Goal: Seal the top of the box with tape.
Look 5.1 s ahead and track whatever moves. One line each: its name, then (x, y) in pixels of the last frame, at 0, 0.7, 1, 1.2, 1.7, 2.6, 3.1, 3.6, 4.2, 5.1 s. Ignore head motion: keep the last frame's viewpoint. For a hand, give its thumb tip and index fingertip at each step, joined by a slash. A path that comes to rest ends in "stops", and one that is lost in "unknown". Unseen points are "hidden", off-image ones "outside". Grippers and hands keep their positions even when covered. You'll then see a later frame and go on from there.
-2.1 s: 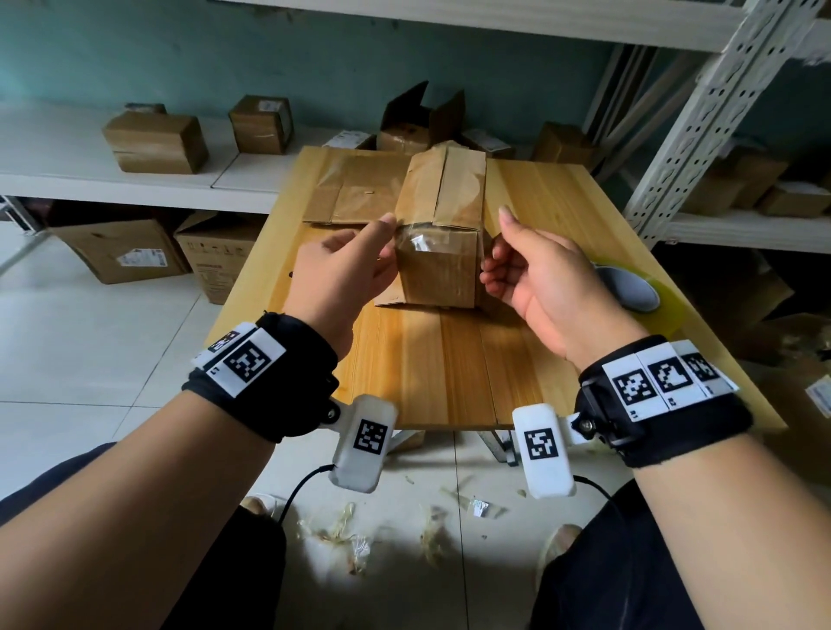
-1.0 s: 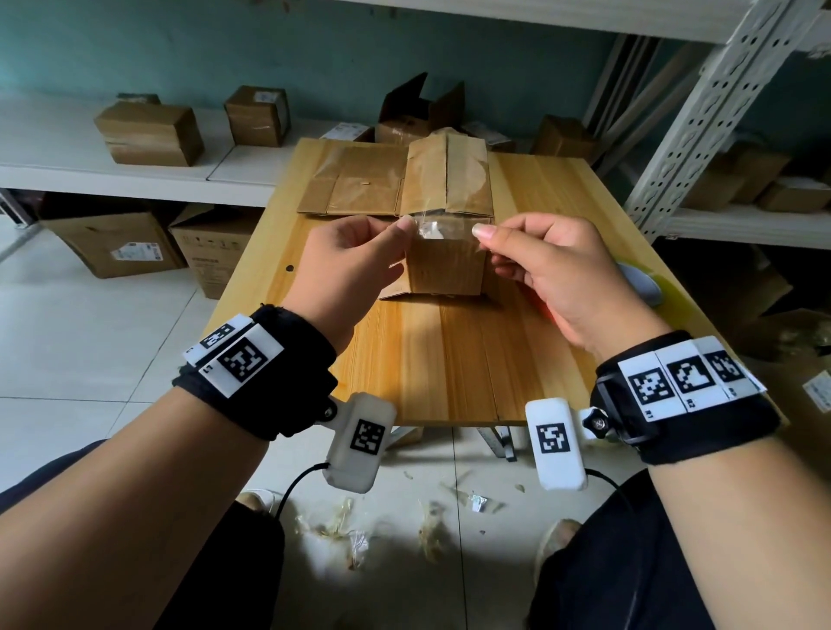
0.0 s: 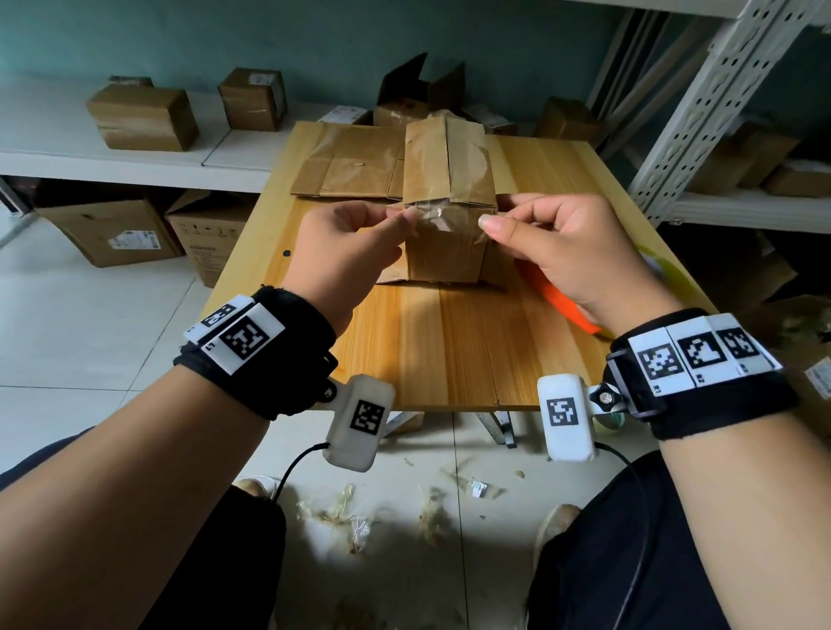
small cardboard box: (448, 201) (449, 197) (448, 194) (449, 198) (443, 222) (433, 217) (420, 248) (448, 203) (466, 168) (457, 225)
strip of clear tape: (448, 218) (455, 226) (455, 231) (457, 228) (449, 240) (437, 232) hidden hidden hidden hidden
left hand: (411, 211)/(408, 224) (419, 229)/(409, 241) (424, 233)/(407, 245) (428, 230)/(412, 240) (421, 251)/(403, 183) (426, 239)/(418, 212) (397, 177)/(347, 161) (409, 172)/(384, 183) (435, 187)/(385, 169) (468, 220)/(385, 209)
right hand: (488, 222)/(490, 230) (495, 237)/(506, 248) (496, 238)/(510, 249) (496, 234)/(509, 242) (481, 253)/(507, 260) (463, 240)/(463, 205) (516, 228)/(501, 203) (530, 154)/(556, 117) (556, 164)/(571, 126) (540, 138)/(517, 135)

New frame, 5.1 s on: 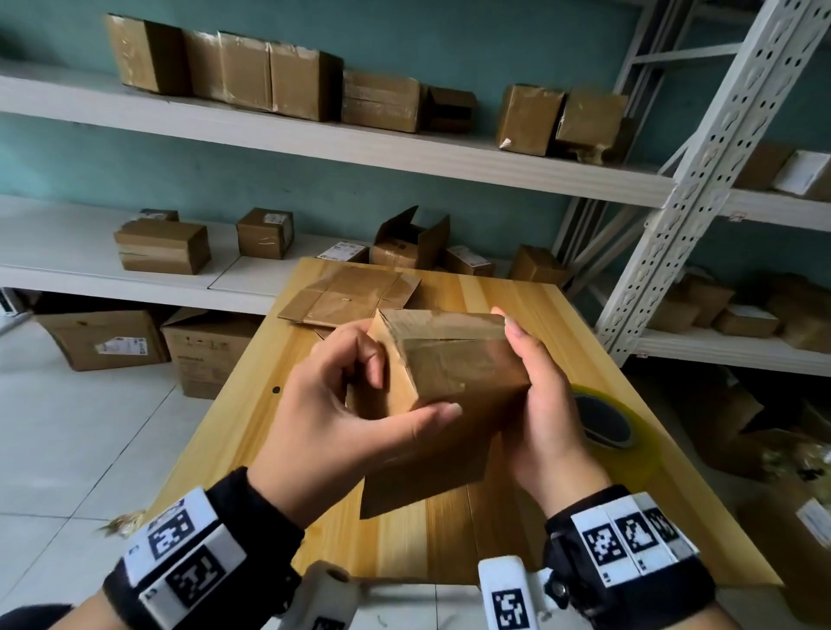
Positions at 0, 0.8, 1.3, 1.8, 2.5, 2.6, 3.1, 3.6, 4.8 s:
small cardboard box: (439, 396) (429, 360) (419, 354) (442, 368) (422, 369) (426, 365) (434, 367) (427, 398) (417, 389)
left hand: (447, 411)/(374, 387) (420, 372)/(362, 290) (433, 376)/(356, 281) (460, 402)/(384, 301) (415, 336)/(366, 298) (408, 330)/(367, 292) (403, 326)/(365, 301) (401, 336)/(362, 328) (303, 340)/(368, 356)
right hand: (509, 323)/(491, 310) (489, 339)/(508, 287) (488, 345)/(493, 308) (492, 339)/(481, 338) (458, 341)/(474, 317) (461, 338)/(480, 313) (475, 326)/(502, 314) (462, 340)/(499, 335) (468, 342)/(491, 326)

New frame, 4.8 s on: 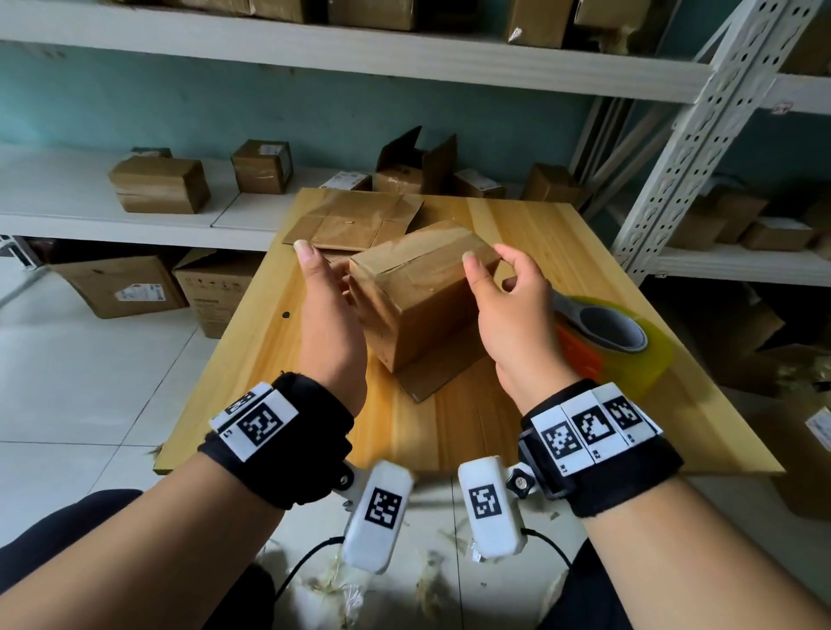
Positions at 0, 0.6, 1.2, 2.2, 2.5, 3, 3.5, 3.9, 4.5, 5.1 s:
small cardboard box: (422, 301) (428, 282) (436, 276) (433, 266) (438, 265) stops
orange tape dispenser with tape roll: (608, 344) (608, 344) (608, 344) (577, 328) (572, 339) (564, 354) (565, 359) (570, 369) (556, 357) (552, 351)
left hand: (302, 253)/(371, 269) (388, 256)/(394, 278) (390, 278)/(413, 320) (475, 309)/(478, 304) (468, 310)/(484, 315) (501, 279)/(507, 314) (490, 317)/(503, 323) (541, 359)/(532, 352) (522, 342)/(520, 339) (531, 336)/(509, 338)
right hand: (474, 251)/(498, 237) (461, 251)/(477, 231) (514, 276)/(540, 250) (559, 314)/(574, 288) (553, 316)/(568, 296) (563, 329)/(563, 313) (569, 334)/(558, 312) (613, 300)/(578, 293) (520, 400)/(534, 302) (514, 390)/(530, 304)

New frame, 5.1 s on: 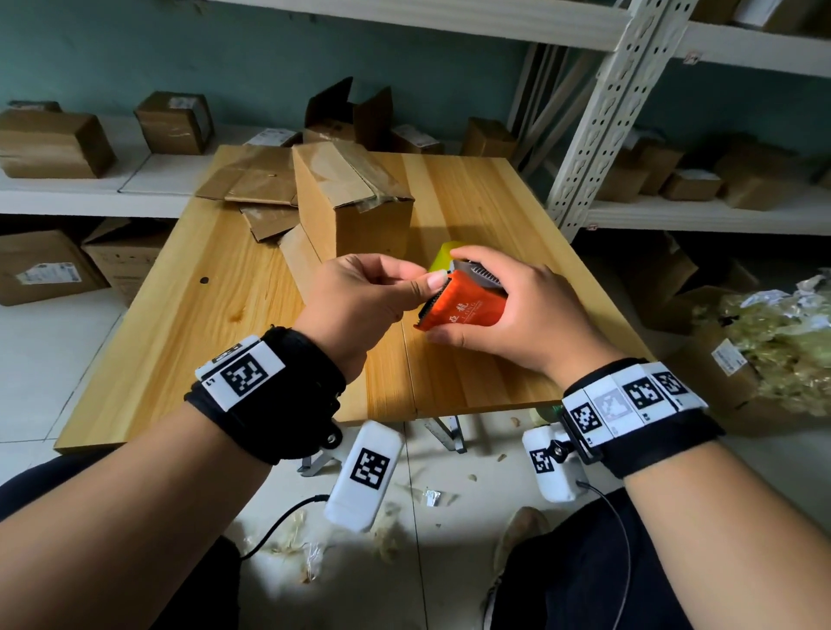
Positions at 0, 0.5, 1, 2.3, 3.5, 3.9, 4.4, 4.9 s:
orange tape dispenser with tape roll: (467, 294) (458, 292) (464, 294) (489, 278) (527, 272) (536, 283) stops
strip of clear tape: hidden hidden (384, 267) (415, 277) (392, 275) (352, 251) (328, 230) (321, 228)
left hand: (445, 280)/(428, 284) (411, 268)/(406, 274) (362, 241)/(362, 249) (403, 299)/(399, 285) (402, 259)/(396, 255) (311, 215)/(309, 211) (283, 210)/(291, 209) (270, 207)/(275, 207)
right hand: (432, 333)/(451, 251) (429, 334)/(452, 247) (433, 337)/(454, 251) (459, 269)/(506, 227) (476, 261)/(535, 238) (440, 239)/(411, 255) (370, 306)/(342, 295) (378, 269)/(355, 271)

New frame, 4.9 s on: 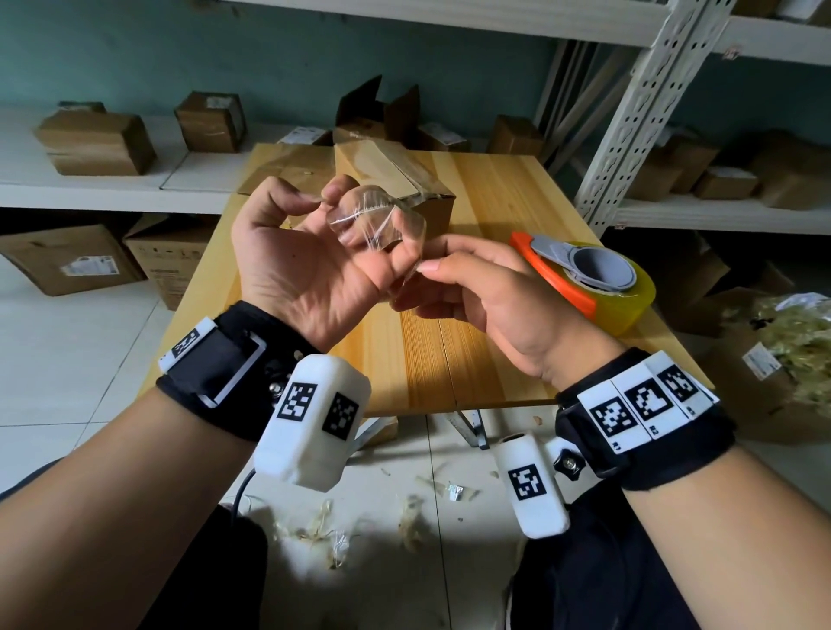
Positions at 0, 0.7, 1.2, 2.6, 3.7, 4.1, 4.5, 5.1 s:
strip of clear tape: (377, 223) (400, 228) (417, 223) (399, 199) (368, 207) (380, 201) (387, 195) (384, 193)
left hand: (333, 203)/(336, 203) (318, 193)/(322, 196) (323, 191)/(351, 207) (338, 196)/(329, 211) (299, 183)/(302, 189) (305, 181)/(314, 199) (310, 175)/(311, 192) (312, 172)/(314, 193)
right hand: (427, 264)/(402, 265) (456, 236)/(452, 239) (503, 198)/(512, 199) (463, 169)/(471, 183) (436, 199)/(450, 205) (449, 194)/(452, 198) (460, 178)/(462, 190) (460, 184)/(470, 195)

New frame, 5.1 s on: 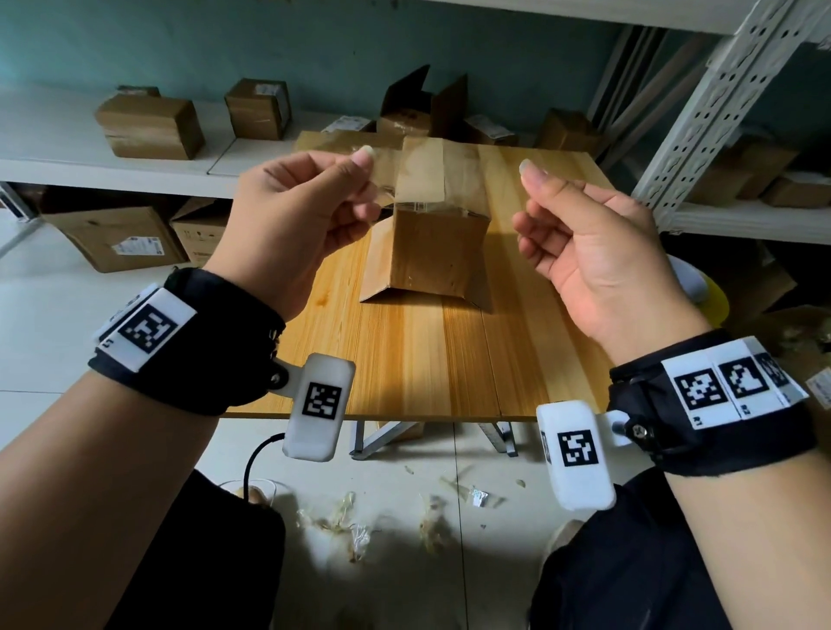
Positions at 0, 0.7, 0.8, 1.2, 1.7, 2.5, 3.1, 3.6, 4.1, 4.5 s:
strip of clear tape: (444, 186) (440, 196) (440, 199) (442, 198) (447, 201) (440, 245) stops
left hand: (370, 161)/(370, 183) (370, 179)/(365, 186) (371, 180)/(365, 187) (372, 180)/(369, 188) (378, 177)/(374, 187) (380, 231)/(382, 246) (390, 252)/(398, 258) (398, 256)/(404, 265) (394, 242)/(387, 243) (396, 227)/(399, 229)
right hand: (528, 180)/(538, 192) (514, 189)/(524, 203) (515, 189)/(525, 203) (516, 188)/(526, 206) (519, 189)/(531, 213) (489, 240)/(493, 248) (480, 253)/(479, 261) (483, 251)/(485, 267) (489, 249)/(497, 257) (481, 252)/(478, 255)

